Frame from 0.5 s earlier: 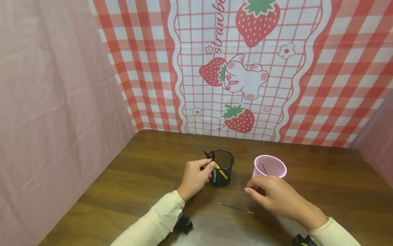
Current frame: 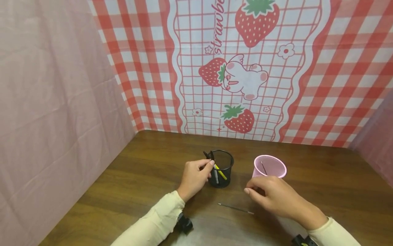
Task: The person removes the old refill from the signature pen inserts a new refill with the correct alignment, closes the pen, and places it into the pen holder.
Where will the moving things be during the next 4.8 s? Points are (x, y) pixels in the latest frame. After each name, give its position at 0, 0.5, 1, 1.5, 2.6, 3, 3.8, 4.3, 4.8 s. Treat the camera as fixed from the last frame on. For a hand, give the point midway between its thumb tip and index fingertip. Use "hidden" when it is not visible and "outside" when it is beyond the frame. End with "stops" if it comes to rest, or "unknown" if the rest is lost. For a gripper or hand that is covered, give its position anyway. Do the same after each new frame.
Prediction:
left hand: (218, 162) (217, 163) (216, 162) (217, 162) (220, 167) (220, 167) (213, 168) (209, 166) (210, 163)
right hand: (249, 191) (249, 191) (250, 191) (250, 190) (263, 188) (268, 188) (275, 178) (280, 172) (283, 169)

